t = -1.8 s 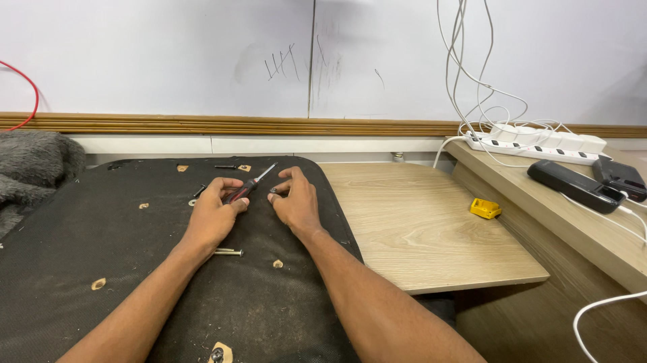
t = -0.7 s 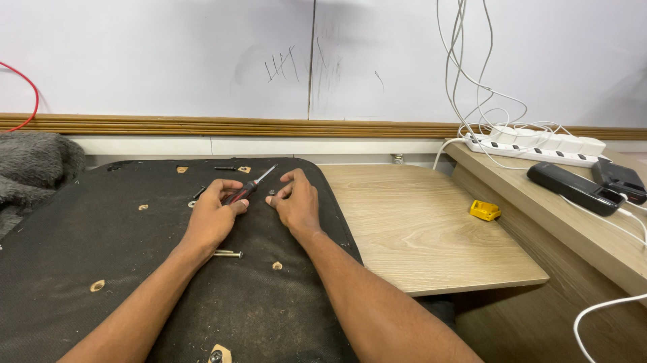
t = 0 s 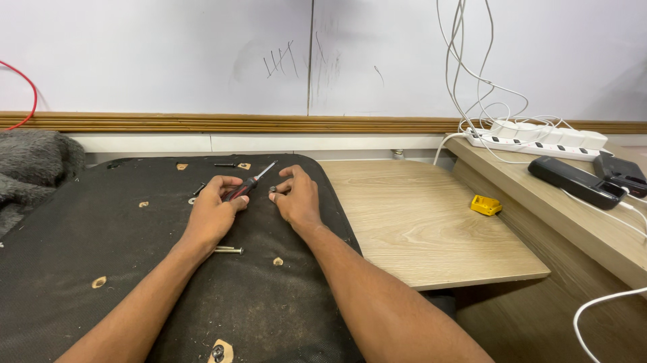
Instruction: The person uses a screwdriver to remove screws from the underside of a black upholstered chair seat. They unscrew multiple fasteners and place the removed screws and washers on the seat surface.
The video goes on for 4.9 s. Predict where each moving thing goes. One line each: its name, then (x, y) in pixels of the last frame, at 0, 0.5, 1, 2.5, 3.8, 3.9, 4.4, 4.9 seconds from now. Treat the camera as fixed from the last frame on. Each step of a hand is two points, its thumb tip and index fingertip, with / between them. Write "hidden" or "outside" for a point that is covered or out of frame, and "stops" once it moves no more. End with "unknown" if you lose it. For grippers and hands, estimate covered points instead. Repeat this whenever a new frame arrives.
red and black screwdriver: (250, 183) (250, 182) (242, 175) (313, 151) (320, 148) (319, 148) (304, 144) (285, 136)
silver bolt: (229, 251) (229, 251) (229, 251) (241, 252) (191, 211) stops
left hand: (245, 199)/(239, 183) (244, 199)/(238, 183) (237, 186)/(227, 174) (270, 240)/(271, 212) (256, 189)/(258, 174) (266, 193)/(267, 176) (266, 201)/(268, 180) (261, 202)/(270, 175)
right hand: (271, 194)/(282, 174) (270, 197)/(284, 178) (267, 183)/(283, 163) (295, 165)/(298, 173) (298, 167)/(301, 170) (296, 164)/(300, 168) (283, 162)/(286, 166) (273, 158)/(278, 160)

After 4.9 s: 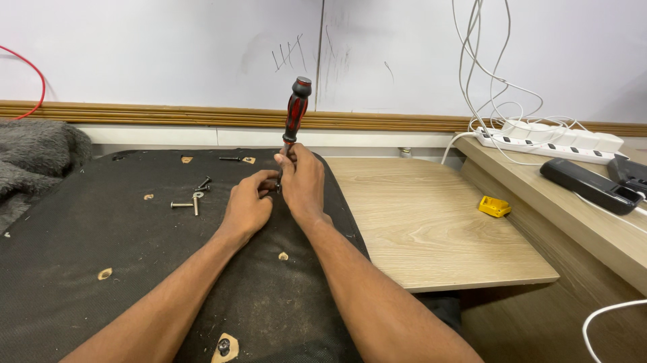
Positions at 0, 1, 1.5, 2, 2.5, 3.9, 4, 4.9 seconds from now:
left hand: (266, 198)/(276, 171) (279, 174)/(277, 173) (270, 171)/(273, 175) (257, 162)/(273, 174) (249, 156)/(270, 176) stops

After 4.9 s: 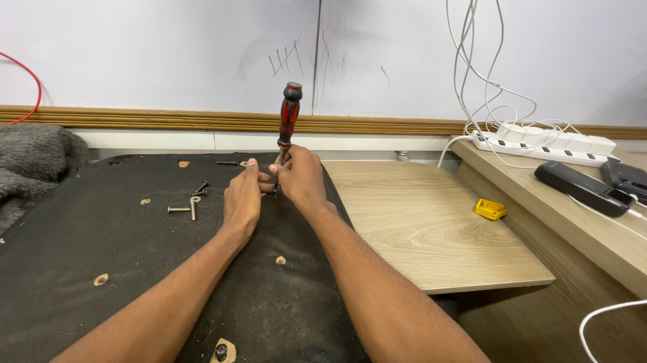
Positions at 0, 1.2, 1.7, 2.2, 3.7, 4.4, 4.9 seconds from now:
red and black screwdriver: (285, 136) (265, 135) (275, 134) (290, 138) stops
left hand: (249, 161)/(268, 180) (270, 179)/(271, 180) (273, 180)/(272, 179) (276, 186)/(273, 184) (272, 193)/(271, 180) (263, 198)/(267, 179) (263, 198)/(267, 181)

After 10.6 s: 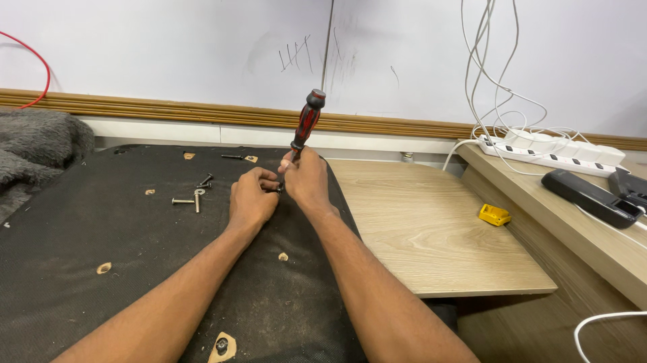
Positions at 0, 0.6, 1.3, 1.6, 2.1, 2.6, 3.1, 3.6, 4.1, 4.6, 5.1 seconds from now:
red and black screwdriver: (299, 139) (291, 135) (294, 136) (293, 136) (297, 139) (291, 137) (292, 138) (299, 141) (298, 140) (290, 138) (286, 136)

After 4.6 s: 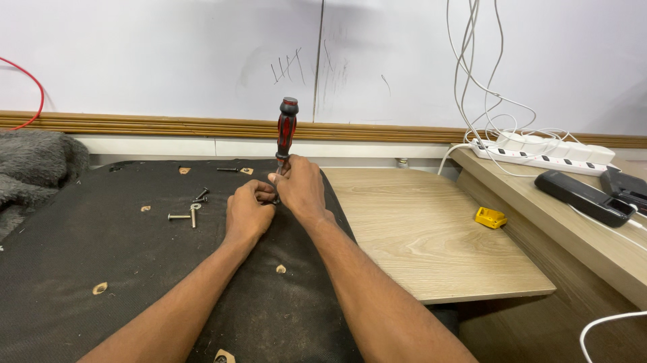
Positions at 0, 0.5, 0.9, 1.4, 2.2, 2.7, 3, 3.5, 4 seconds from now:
red and black screwdriver: (283, 149) (280, 148) (289, 150) stops

